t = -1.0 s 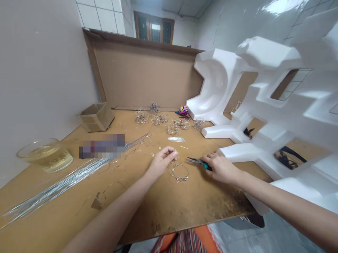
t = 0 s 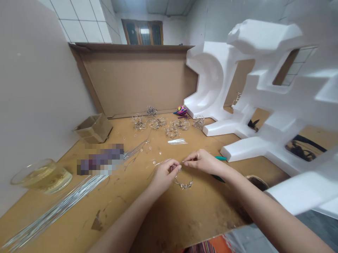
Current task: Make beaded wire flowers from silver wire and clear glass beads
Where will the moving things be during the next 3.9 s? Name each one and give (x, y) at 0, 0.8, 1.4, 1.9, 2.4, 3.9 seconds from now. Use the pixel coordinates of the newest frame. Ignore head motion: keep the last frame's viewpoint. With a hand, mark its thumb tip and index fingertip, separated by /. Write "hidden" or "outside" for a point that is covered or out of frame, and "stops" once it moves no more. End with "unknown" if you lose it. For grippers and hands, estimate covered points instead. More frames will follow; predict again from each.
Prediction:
silver wire ring with clear beads: (183, 177) (184, 176) (182, 179) (181, 182) (173, 171) (182, 174)
left hand: (179, 166)/(179, 170) (179, 165)/(180, 169) (181, 165)/(182, 166) (184, 165)/(183, 166) (168, 154)/(167, 157) (174, 158)/(177, 162)
right hand: (183, 164)/(182, 166) (189, 163)/(184, 167) (187, 163)/(186, 168) (185, 164)/(184, 170) (183, 170)/(182, 174) (186, 163)/(183, 165)

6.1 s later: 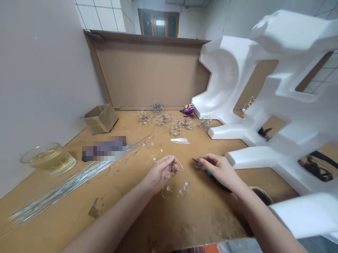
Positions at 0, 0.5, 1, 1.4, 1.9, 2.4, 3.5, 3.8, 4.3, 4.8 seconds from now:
pliers with green and black handles: (208, 170) (208, 169) (216, 167) (218, 176) (218, 177) (216, 177) (217, 180) (217, 182) (222, 179) (220, 183)
silver wire ring with clear beads: (175, 182) (175, 192) (176, 184) (177, 187) (177, 187) (176, 188) (178, 186) (178, 185) (171, 195) (173, 192)
left hand: (174, 157)/(176, 162) (176, 162)/(177, 170) (178, 161)/(181, 167) (179, 162)/(182, 168) (179, 162)/(182, 168) (179, 162)/(182, 168) (177, 160)/(181, 166) (179, 162)/(182, 168) (174, 162)/(176, 170) (176, 163)/(176, 173)
right hand: (201, 160)/(199, 161) (219, 186)/(208, 161) (227, 177)/(222, 175) (235, 185)/(228, 183) (235, 186)/(230, 185) (233, 184)/(229, 183) (232, 190)/(232, 188) (230, 194)/(231, 194) (235, 192)/(228, 190) (237, 199)/(231, 196)

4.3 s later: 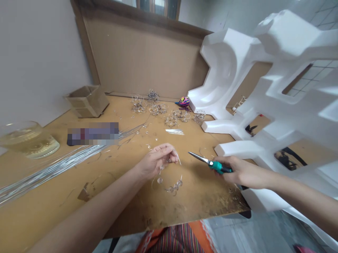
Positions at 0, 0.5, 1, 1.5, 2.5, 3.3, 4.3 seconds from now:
pliers with green and black handles: (215, 165) (213, 169) (193, 163) (202, 160) (203, 173) stops
silver wire ring with clear beads: (169, 178) (171, 175) (174, 175) (181, 163) (174, 165) (175, 167) (177, 166)
left hand: (173, 148)/(174, 155) (175, 149)/(174, 158) (182, 154)/(184, 160) (180, 150)/(182, 154) (176, 151)/(178, 158) stops
right hand: (225, 176)/(219, 175) (226, 181)/(222, 179) (197, 177)/(187, 170) (200, 172)/(191, 162) (210, 183)/(206, 180) (210, 185)/(203, 174) (206, 183)/(203, 170)

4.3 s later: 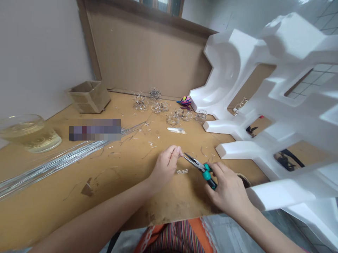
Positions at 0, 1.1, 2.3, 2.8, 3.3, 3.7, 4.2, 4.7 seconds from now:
pliers with green and black handles: (205, 171) (212, 169) (208, 168) (209, 168) (211, 167) (212, 170) (212, 178) (209, 184)
silver wire ring with clear beads: (181, 164) (186, 159) (187, 162) (189, 164) (190, 165) (185, 168) (183, 169) (180, 164)
left hand: (179, 149)/(181, 157) (186, 155)/(189, 157) (184, 154)/(186, 157) (185, 155)/(186, 158) (187, 157)/(188, 158) (182, 151)/(187, 160) (184, 149)/(185, 161) (177, 144)/(179, 155)
right hand: (209, 181)/(205, 168) (215, 175)/(215, 163) (212, 175)/(210, 164) (212, 172)/(212, 163) (217, 174)/(215, 165) (219, 180)/(212, 174) (215, 192)/(207, 186) (218, 195)/(199, 187)

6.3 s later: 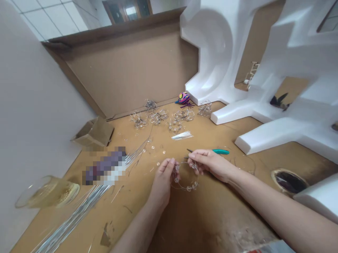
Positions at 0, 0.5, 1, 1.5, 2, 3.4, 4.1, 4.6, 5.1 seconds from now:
silver wire ring with clear beads: (186, 176) (189, 183) (183, 171) (192, 178) (182, 167) (186, 166) (187, 165) (181, 156) (182, 165)
left hand: (175, 160)/(178, 166) (181, 165)/(184, 172) (175, 160)/(177, 163) (181, 163)/(182, 169) (165, 159)/(169, 166) (174, 160)/(176, 167) (174, 159)/(175, 168) (167, 156)/(169, 160) (172, 157)/(178, 159)
right hand: (189, 155)/(190, 163) (187, 161)/(191, 174) (191, 166)/(186, 160) (189, 162)/(187, 168) (191, 153)/(187, 160) (191, 153)/(189, 162) (193, 152)/(192, 156) (192, 161)/(188, 154) (191, 164)/(188, 159)

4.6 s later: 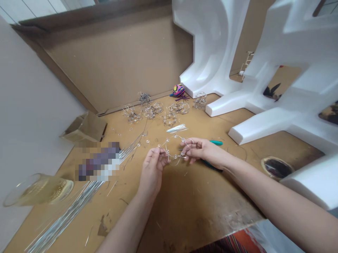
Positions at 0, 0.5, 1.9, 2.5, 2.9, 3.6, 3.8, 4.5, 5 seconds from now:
pliers with green and black handles: (208, 146) (208, 146) (208, 146) (208, 146) (208, 146) (208, 146) (208, 146) (208, 146) (198, 150)
silver wire ring with clear beads: (175, 149) (176, 158) (184, 175) stops
short silver wire piece: hidden hidden hidden (174, 141) (175, 157) (171, 155) (171, 155) (173, 157) (173, 157)
left hand: (160, 149)/(162, 153) (165, 150)/(172, 152) (174, 163)/(177, 164) (164, 156)/(169, 151) (171, 162)/(175, 166) (170, 155)/(170, 158) stops

